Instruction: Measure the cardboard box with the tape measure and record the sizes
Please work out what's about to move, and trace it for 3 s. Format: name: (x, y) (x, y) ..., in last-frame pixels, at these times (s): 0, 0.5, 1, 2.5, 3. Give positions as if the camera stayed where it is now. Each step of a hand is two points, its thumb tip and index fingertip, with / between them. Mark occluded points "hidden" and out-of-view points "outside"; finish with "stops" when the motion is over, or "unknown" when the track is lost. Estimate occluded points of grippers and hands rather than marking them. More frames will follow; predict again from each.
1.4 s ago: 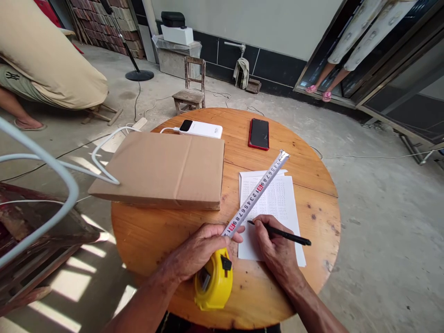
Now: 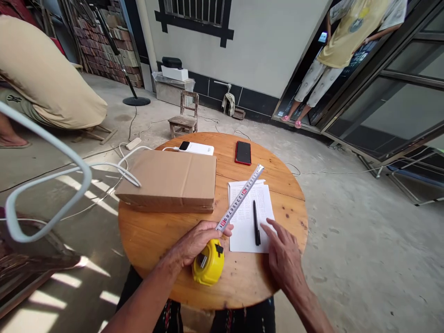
yellow tape measure: (209, 262) (209, 263) (207, 264) (124, 279) (122, 282)
left hand: (226, 234)/(232, 236) (227, 236)/(234, 236) (223, 236)/(233, 237) (138, 243)/(158, 233) (141, 243)/(159, 231)
right hand: (275, 243)/(260, 224) (275, 263)/(269, 248) (272, 263)/(268, 248) (184, 201)/(177, 173) (209, 200)/(207, 179)

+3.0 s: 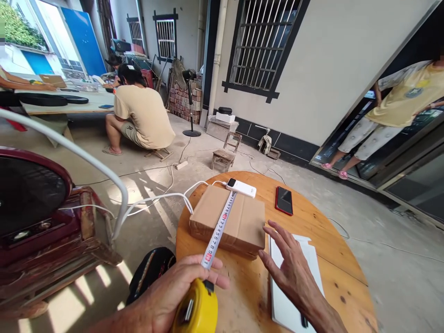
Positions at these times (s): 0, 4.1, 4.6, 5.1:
yellow tape measure: (197, 309) (131, 290) (132, 281) (133, 273)
brown cardboard box: (228, 220) (225, 246) stops
left hand: (215, 276)/(221, 268) (188, 257)/(184, 270) unknown
right hand: (264, 250)/(263, 229) (270, 251)/(263, 226) (269, 248)/(263, 225) (266, 248)/(267, 217)

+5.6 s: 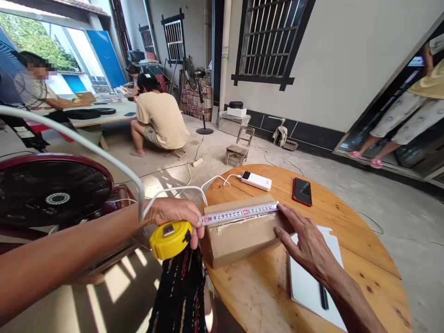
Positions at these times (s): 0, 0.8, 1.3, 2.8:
yellow tape measure: (171, 240) (176, 237) (177, 236) (185, 293)
brown cardboard box: (243, 228) (244, 230) (245, 229) (261, 229)
left hand: (203, 227)/(204, 240) (207, 225)/(209, 237) (204, 226)/(206, 236) (215, 248)/(214, 265)
right hand: (280, 228)/(279, 204) (285, 216)/(279, 204) (281, 217)/(277, 207) (298, 258)/(302, 235)

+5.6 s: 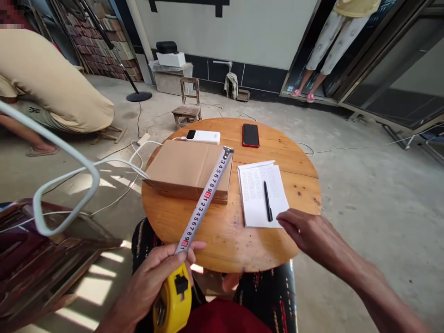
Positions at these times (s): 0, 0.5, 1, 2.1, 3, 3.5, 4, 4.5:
yellow tape measure: (173, 299) (192, 293) hidden (230, 251) (233, 259) (232, 260) (234, 255) (234, 239)
black pen: (268, 201) (270, 205) (302, 211) (311, 210) (283, 210) (283, 208) (276, 202) (281, 200)
left hand: (190, 252)/(197, 260) (204, 257)/(214, 260) unknown
right hand: (280, 223)/(276, 228) (273, 207)/(268, 209) (300, 203)/(300, 206) (306, 205)/(304, 209) (283, 196)/(272, 204) (283, 196)/(273, 206) (278, 195)/(270, 204) (274, 197)/(272, 202)

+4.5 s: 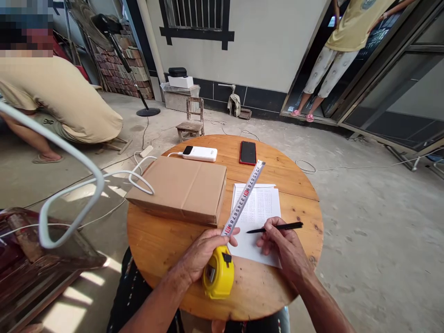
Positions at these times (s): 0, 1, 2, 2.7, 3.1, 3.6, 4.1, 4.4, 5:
black pen: (275, 228) (271, 222) (268, 225) (266, 232) stops
right hand: (268, 222)/(266, 228) (254, 217)/(254, 224) (251, 218)/(250, 225) (249, 224)/(247, 228) stops

